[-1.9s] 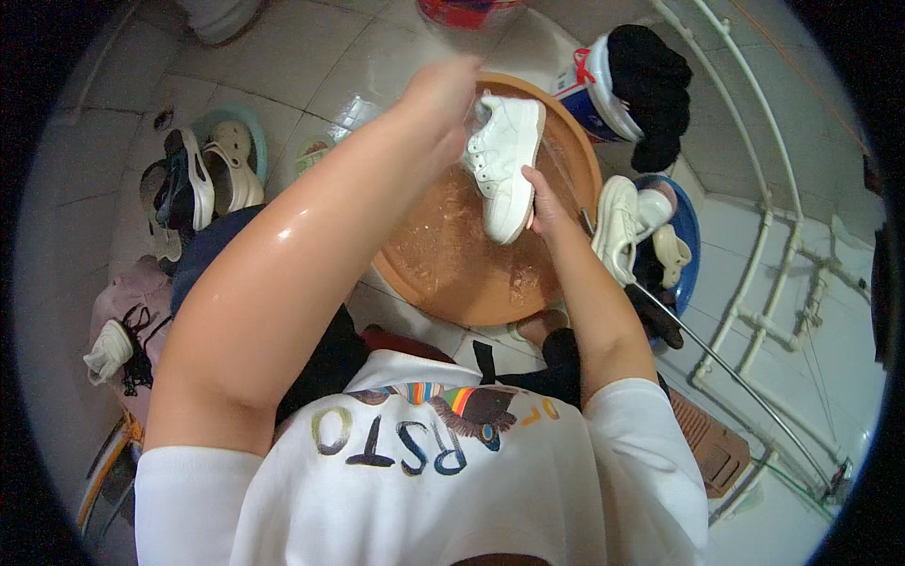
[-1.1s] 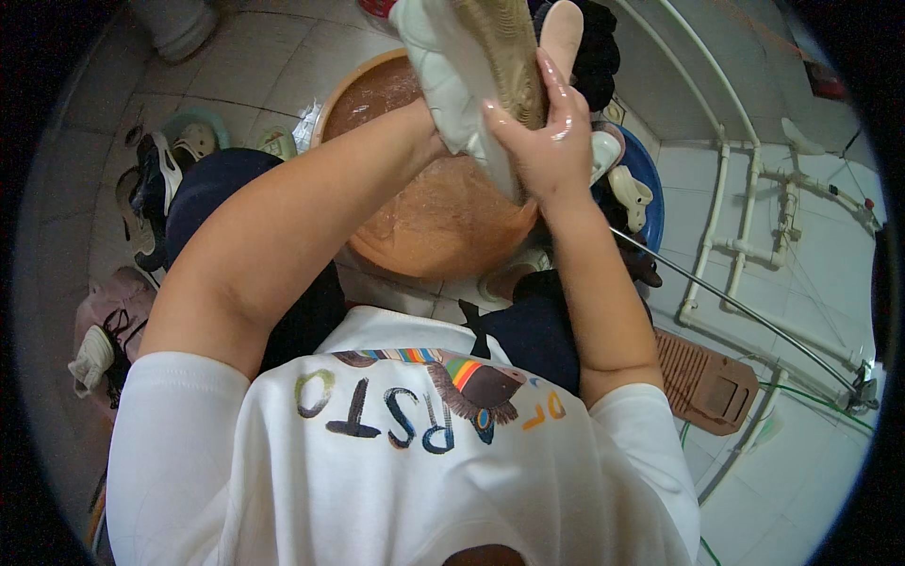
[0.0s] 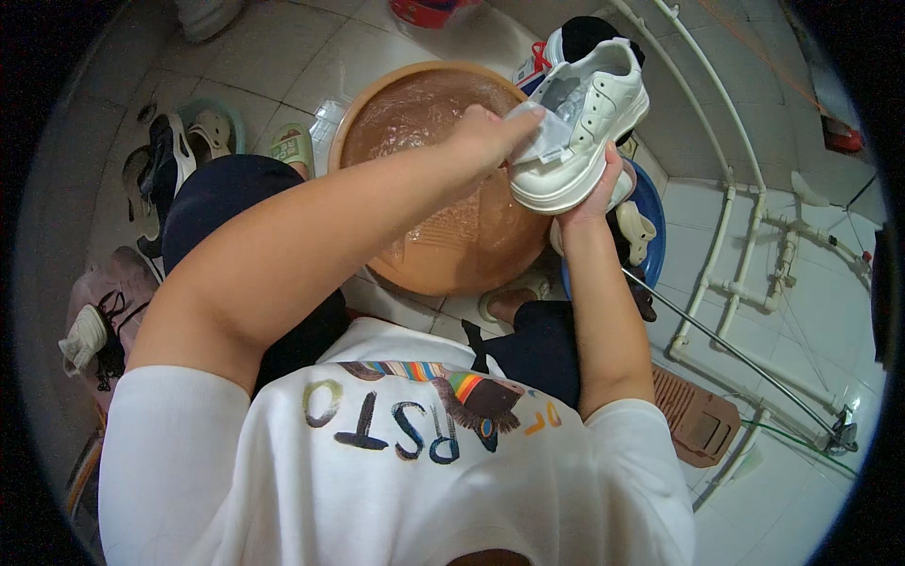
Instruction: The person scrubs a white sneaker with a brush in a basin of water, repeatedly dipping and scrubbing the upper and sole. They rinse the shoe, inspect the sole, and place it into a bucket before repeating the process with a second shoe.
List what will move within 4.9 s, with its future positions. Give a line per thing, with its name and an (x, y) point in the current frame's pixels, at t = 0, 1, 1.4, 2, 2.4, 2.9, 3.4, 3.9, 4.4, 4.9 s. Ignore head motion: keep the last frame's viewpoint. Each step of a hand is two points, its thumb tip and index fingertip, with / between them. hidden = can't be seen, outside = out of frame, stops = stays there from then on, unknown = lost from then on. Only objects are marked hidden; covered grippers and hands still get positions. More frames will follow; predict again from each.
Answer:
white sneaker with tan sole: (577, 127) (497, 121) (505, 137) (486, 145) (429, 157) (433, 206) (438, 195) (426, 184) (441, 189) (429, 178)
pink scrub brush: hidden (586, 155) (558, 153) (527, 170) (485, 209) (485, 172) (406, 200) (477, 218) (441, 170) (493, 180)
left hand: (536, 109)/(511, 130) (506, 105)/(477, 90) (509, 120)/(485, 114) (494, 134)/(467, 112) (417, 168)/(392, 135) (390, 232)/(381, 201) (395, 223)/(383, 196) (402, 212)/(384, 192) (399, 214)/(390, 185) (411, 205)/(395, 190)
right hand: (613, 144)/(579, 120) (607, 183)/(613, 167) (576, 179)/(591, 176) (531, 178)/(550, 171) (501, 220)/(511, 221) (490, 194)/(490, 189) (434, 216)/(437, 220) (485, 210)/(485, 212) (447, 196)/(453, 189) (482, 192)/(487, 184)

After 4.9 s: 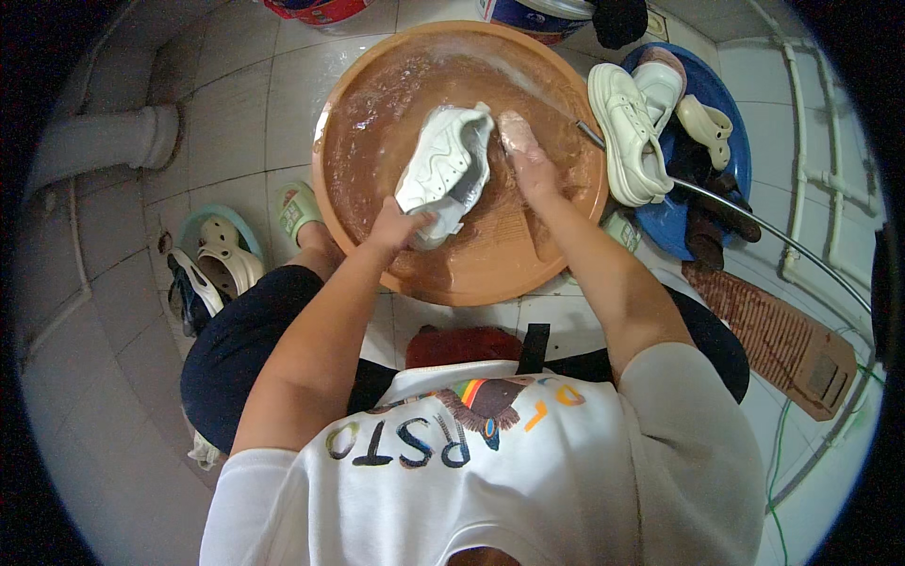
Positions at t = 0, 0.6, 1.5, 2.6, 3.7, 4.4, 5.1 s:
white sneaker with tan sole: (444, 170) (457, 140) (466, 105) (447, 139) (412, 146) (425, 126) (426, 123)
pink scrub brush: (516, 137) (505, 134) (543, 138) hidden (792, 140) (508, 121) (472, 124)
left hand: (433, 215)/(413, 202) (414, 181)/(421, 191) (459, 161)/(411, 117) (454, 139)/(465, 153) (449, 182)/(411, 174) (448, 181)/(400, 144) (445, 164)/(397, 136)
right hand: (510, 158)/(513, 144) (506, 160)/(512, 143) (540, 161)/(549, 153) unknown

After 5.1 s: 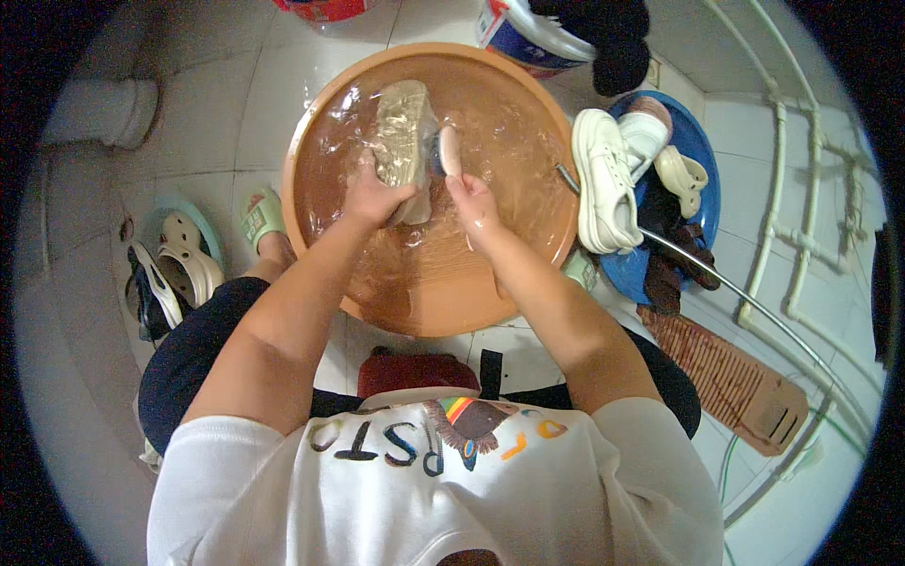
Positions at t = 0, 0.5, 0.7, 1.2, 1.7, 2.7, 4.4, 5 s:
white sneaker with tan sole: (403, 144) (464, 434) hidden outside outside (550, 434) (574, 502) outside
pink scrub brush: (450, 153) (565, 227) (592, 327) (548, 344) (570, 356) hidden (554, 273) (621, 62)
left hand: (417, 191)/(372, 155) (423, 131)/(385, 112) (364, 118)/(436, 138) (417, 136)/(441, 143) (396, 122)/(471, 118) (469, 178)/(482, 165) (464, 188)/(428, 157) (507, 140)/(511, 152)
right hand: (445, 176)/(450, 177) (537, 138)/(506, 130) (628, 211)/(556, 171) (521, 272)/(488, 232) (548, 252)/(507, 215) (537, 188)/(511, 149) (570, 179)/(536, 159) (612, 6)/(626, 10)

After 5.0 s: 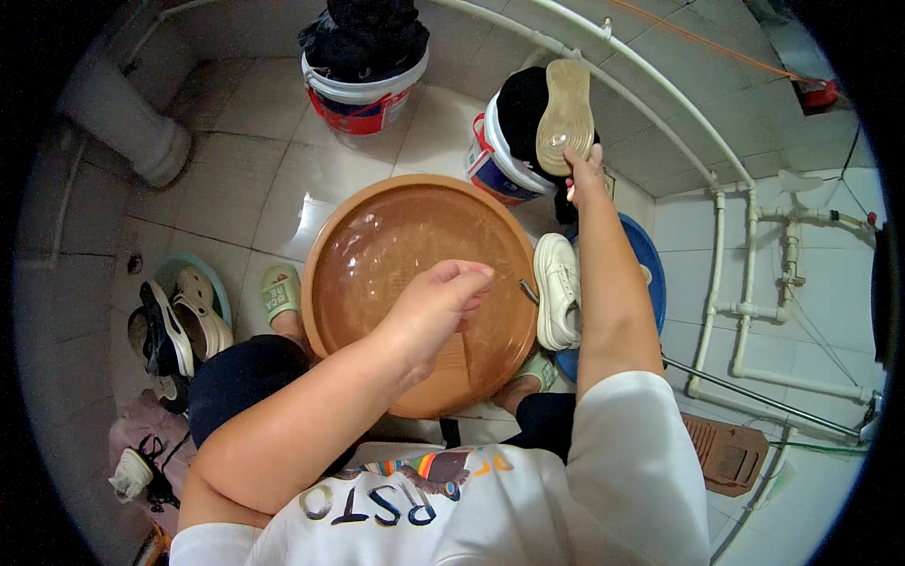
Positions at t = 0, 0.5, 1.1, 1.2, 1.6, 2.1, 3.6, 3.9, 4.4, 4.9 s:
white sneaker with tan sole: (566, 117) (547, 152) stops
white sneaker with tan sole: (557, 291) (557, 291) (556, 288) (539, 292) (454, 311) (432, 260) (435, 295) (433, 297) (425, 294) (418, 296)
pink scrub brush: (571, 191) (600, 169) (526, 290) (518, 277) (471, 267) (449, 268) (439, 269) (429, 286) (471, 266) (447, 259)
left hand: (488, 270)/(489, 275) (486, 270)/(492, 275) (448, 230)/(462, 236) (437, 219)/(453, 226) (425, 215)/(444, 223) (423, 265)/(402, 257) (412, 300)/(423, 284) (411, 305)/(420, 298) (400, 314)/(416, 286) (389, 302)/(400, 289)
right hand: (567, 145)/(579, 144) (575, 174)/(597, 170) (544, 316)/(554, 311) (536, 307)/(545, 302) (474, 294)/(484, 289) (429, 294)/(433, 293) (440, 276)/(446, 267) (435, 297)/(437, 278) (467, 255)/(469, 247) (445, 272)/(445, 269)

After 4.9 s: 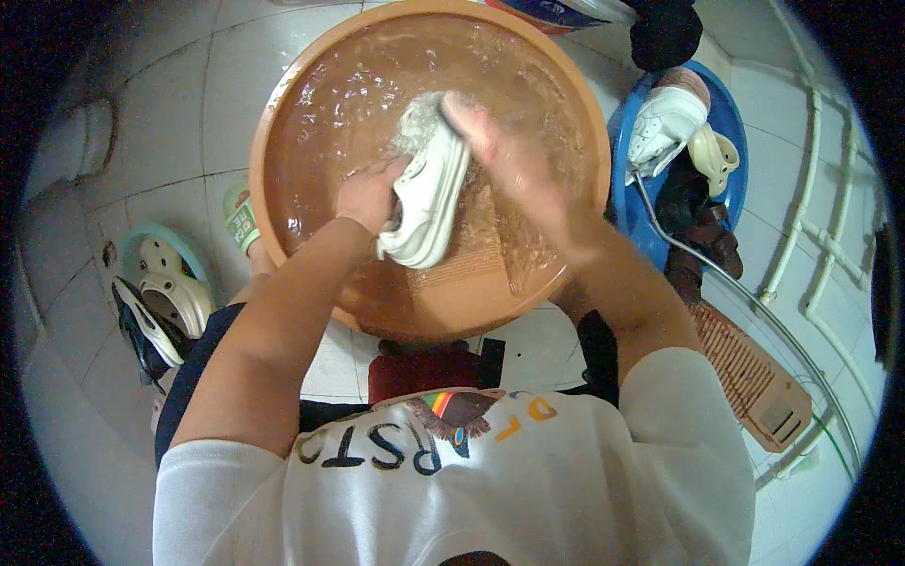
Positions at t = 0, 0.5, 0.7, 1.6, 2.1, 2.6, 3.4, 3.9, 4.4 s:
white sneaker with tan sole: (428, 184) (430, 186) (437, 176) (443, 124) (452, 164) (453, 150) (457, 153) (434, 148) (440, 166)
pink scrub brush: (468, 120) (455, 109) (418, 182) (529, 133) (454, 123) (528, 89) (472, 104) (508, 97) (444, 120)
left hand: (392, 190)/(405, 167) (403, 189)/(412, 169) (412, 194)/(412, 171) (407, 180)/(398, 122) (444, 197)/(413, 161) (429, 183)/(408, 158) (440, 178)/(411, 157) (427, 173)/(407, 158) (431, 151)/(417, 105)
right hand: (467, 143)/(467, 134) (466, 144)/(467, 127) (444, 189)/(440, 164) (527, 130)/(527, 128) (467, 150)/(469, 117) (525, 119)/(536, 96) (476, 136)/(488, 104) (506, 108)/(515, 109) (443, 149)/(464, 107)

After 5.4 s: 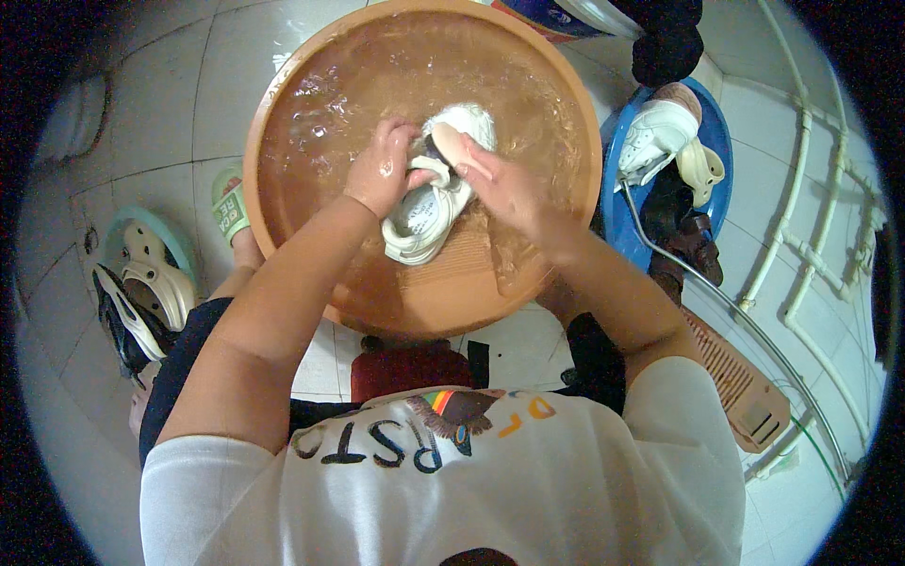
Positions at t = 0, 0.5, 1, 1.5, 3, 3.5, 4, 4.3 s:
white sneaker with tan sole: (436, 187) (429, 182) (440, 183) (426, 164) (414, 173) (419, 183) (418, 181) (385, 190)
pink scrub brush: (455, 147) (440, 140) (518, 108) (435, 118) (492, 112) (488, 108) (491, 105) (516, 134)
left hand: (429, 170)/(416, 138) (395, 163)/(397, 139) (410, 163)/(417, 137) (355, 115)/(381, 114) (415, 158)/(392, 154) (408, 159)/(397, 154) (402, 152)/(387, 155) (381, 151)/(386, 157)
right hand: (466, 165)/(470, 137) (455, 164)/(460, 140) (512, 121)/(518, 108) (416, 165)/(457, 106) (498, 128)/(499, 116) (491, 124)/(491, 108) (476, 135)/(492, 107) (505, 148)/(516, 131)

